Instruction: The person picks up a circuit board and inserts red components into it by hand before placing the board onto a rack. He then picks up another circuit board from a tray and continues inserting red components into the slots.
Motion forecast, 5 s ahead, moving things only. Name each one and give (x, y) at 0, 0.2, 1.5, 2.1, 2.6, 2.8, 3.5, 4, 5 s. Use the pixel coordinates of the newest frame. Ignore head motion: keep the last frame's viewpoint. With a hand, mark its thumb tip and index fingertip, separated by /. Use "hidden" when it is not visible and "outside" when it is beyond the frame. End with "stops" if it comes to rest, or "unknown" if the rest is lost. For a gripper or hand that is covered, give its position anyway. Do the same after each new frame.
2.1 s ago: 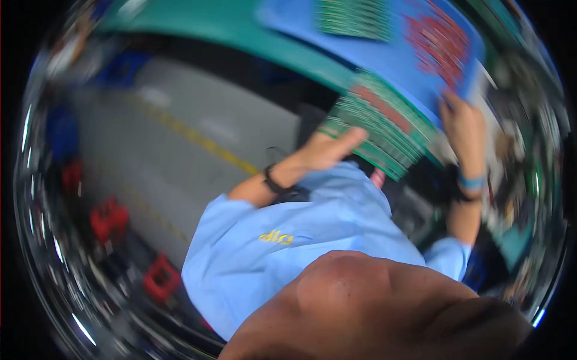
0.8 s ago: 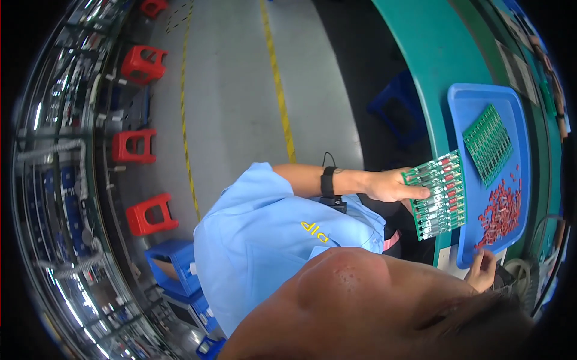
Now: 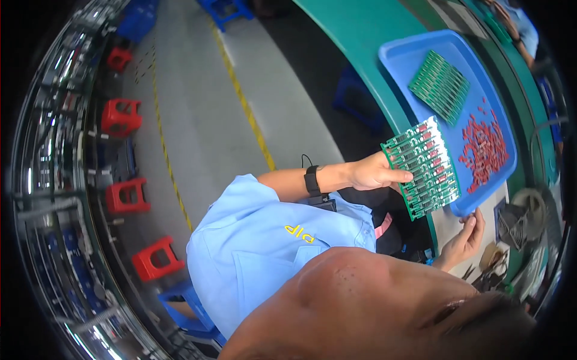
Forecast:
green circuit board panel: (421, 168) (427, 169) (433, 162) (428, 167) (427, 168) (428, 170) (424, 165) (418, 162) (417, 161)
small red leaded component: hidden (459, 223) (458, 207) (443, 195) (441, 195) (442, 196) (444, 187) (437, 179) (436, 177)
left hand: (411, 178)/(428, 159) (415, 179)/(433, 161) (416, 169)/(431, 159) (415, 175)/(431, 156) (412, 177)/(430, 157) (413, 179)/(431, 161) (411, 175)/(426, 161) (406, 170)/(420, 155) (401, 168)/(415, 155)
right hand: (473, 219)/(477, 210) (467, 222)/(471, 215) (457, 215)/(464, 208) (443, 203)/(447, 196) (441, 204)/(445, 197) (442, 204)/(446, 197) (442, 191)/(448, 190) (463, 188)/(466, 189) (474, 174)/(477, 179)

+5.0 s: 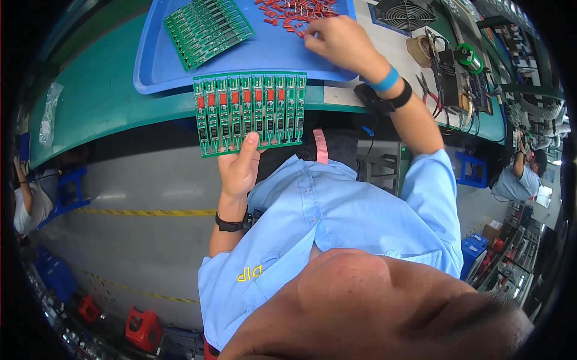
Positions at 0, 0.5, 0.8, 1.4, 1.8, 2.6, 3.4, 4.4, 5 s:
green circuit board panel: (251, 112) (254, 107) (253, 109) (257, 106) (255, 105) (254, 105) (254, 107) (256, 103) (258, 99)
small red leaded component: (280, 94) (286, 90) (284, 93) (287, 95) (282, 95) (281, 95) (284, 95) (289, 85) (285, 76)
small red leaded component: (302, 34) (326, 49) (345, 53) (337, 73) (340, 77) (353, 59) hidden (357, 57) hidden
small red leaded component: hidden hidden hidden hidden hidden hidden (329, 33) (314, 79) (318, 88)
left hand: (250, 138)/(243, 111) (254, 130)/(244, 102) (254, 133)/(242, 104) (255, 132)/(242, 100) (250, 130)/(240, 100) (247, 130)/(236, 100) (253, 134)/(240, 103) (258, 125)/(249, 97) (259, 119)/(250, 92)
right hand: (306, 36)/(316, 34) (332, 50)/(325, 53) (349, 54)/(344, 53) (346, 83)/(349, 77) (345, 87)/(349, 79) (356, 63)/(356, 56) (336, 48)/(337, 46) (321, 86)/(314, 79) (339, 70)/(337, 60)

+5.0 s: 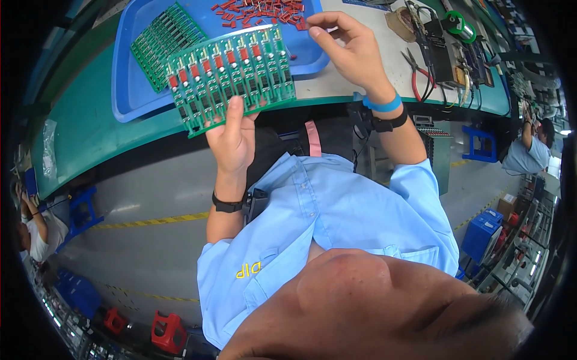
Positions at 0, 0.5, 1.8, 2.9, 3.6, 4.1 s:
green circuit board panel: (232, 79) (234, 79) hidden (246, 70) (235, 81) (251, 72)
small red leaded component: (256, 50) hidden hidden (276, 47) (263, 52) (282, 50)
small red leaded component: hidden hidden (298, 24) (321, 41) (308, 50) (314, 52)
right hand: (312, 34)/(308, 25) (317, 38)/(313, 32) (304, 26)/(302, 24) (328, 42)/(321, 36) (316, 46)/(311, 39) (326, 55)/(320, 46)

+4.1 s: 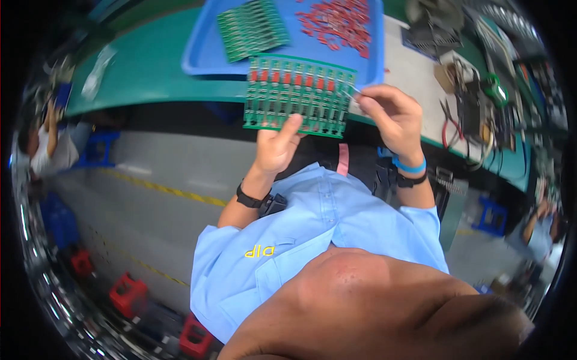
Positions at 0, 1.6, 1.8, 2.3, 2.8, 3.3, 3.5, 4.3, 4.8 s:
green circuit board panel: (299, 96) (298, 101) (296, 101) (259, 115) (237, 117) (235, 117) (240, 115) (294, 102) (294, 102)
small red leaded component: (331, 85) (332, 94) (333, 94) (281, 99) (262, 103) (259, 102) (267, 99) (324, 93) (324, 92)
small red leaded component: (358, 96) (349, 98) (349, 97) (302, 92) (270, 103) (267, 102) (275, 99) (334, 95) (334, 94)
left hand: (297, 117)/(297, 94) (294, 129)/(292, 103) (303, 126)/(304, 104) (268, 132)/(269, 108) (243, 135)/(244, 113) (241, 134)/(241, 113) (246, 131)/(246, 109) (288, 124)/(288, 98) (287, 122)/(286, 96)
right hand: (367, 102)/(364, 92) (354, 106)/(354, 98) (354, 100)/(353, 93) (310, 93)/(316, 89) (362, 41)/(367, 33) (359, 37)/(362, 30) (362, 35)/(366, 31) (368, 44)/(366, 35) (367, 44)/(361, 46)

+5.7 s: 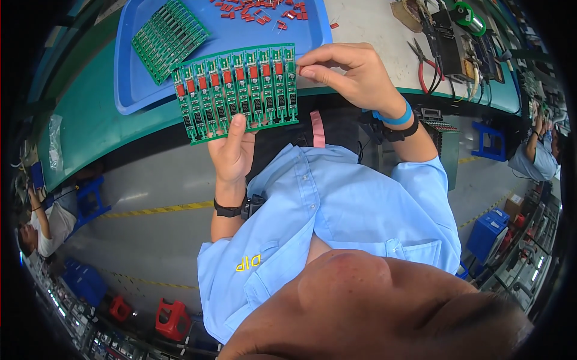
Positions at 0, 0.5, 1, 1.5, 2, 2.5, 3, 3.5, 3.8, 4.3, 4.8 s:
green circuit board panel: (236, 93) (235, 95) (236, 97) (241, 98) (268, 104) (377, 120) (421, 173) (414, 132) (413, 123) (415, 126) hidden
small red leaded component: (266, 69) (265, 71) (268, 73) (275, 77) (301, 100) hidden hidden hidden hidden hidden hidden
small red leaded component: (279, 68) (278, 70) (280, 72) (288, 75) (313, 105) hidden hidden hidden hidden hidden hidden
small red leaded component: (299, 69) (297, 72) (294, 72) (298, 72) (323, 109) hidden hidden hidden hidden hidden hidden
left hand: (239, 117)/(224, 89) (238, 118)/(223, 91) (240, 121)/(226, 92) (245, 122)/(231, 92) (251, 125)/(249, 90) (259, 116)/(263, 81) (234, 124)/(233, 111) (226, 104)/(218, 103) (225, 104)/(218, 103) (230, 106)/(222, 104) (229, 113)/(206, 81)
right hand: (310, 70)/(304, 63) (308, 74)/(301, 67) (304, 77)/(299, 69) (303, 74)/(301, 67) (324, 87)/(317, 81) (398, 176)/(401, 161) (420, 185)/(420, 184) (413, 140)/(412, 141) (412, 133)/(412, 135) (414, 139)/(413, 141) (323, 84)/(322, 79)

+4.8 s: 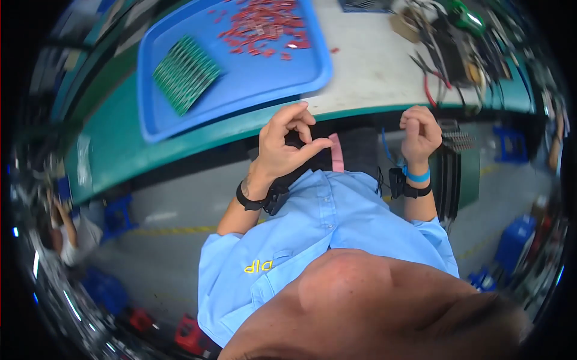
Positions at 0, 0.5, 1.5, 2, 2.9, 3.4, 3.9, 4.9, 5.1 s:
green circuit board panel: (187, 74) (188, 74) (185, 63) (249, 105) (278, 130) (273, 123) (281, 115) (277, 106) (284, 102)
small red leaded component: hidden hidden hidden hidden hidden (279, 49) (295, 49) (294, 88) (289, 95)
left hand: (322, 142)/(302, 105) (179, 80)/(158, 91) (162, 76)/(158, 78) (249, 133)/(235, 108) (267, 143)/(271, 124) (258, 129)/(267, 115) (256, 118)/(265, 104) (266, 120)/(271, 97) (279, 119)/(282, 95)
right hand: (410, 114)/(408, 109) (354, 67)/(350, 62) (350, 69)/(347, 66) (296, 127)/(286, 108) (343, 50)/(338, 41) (295, 54)/(282, 51) (304, 54)/(298, 45) (303, 90)/(298, 79) (300, 96)/(294, 87)

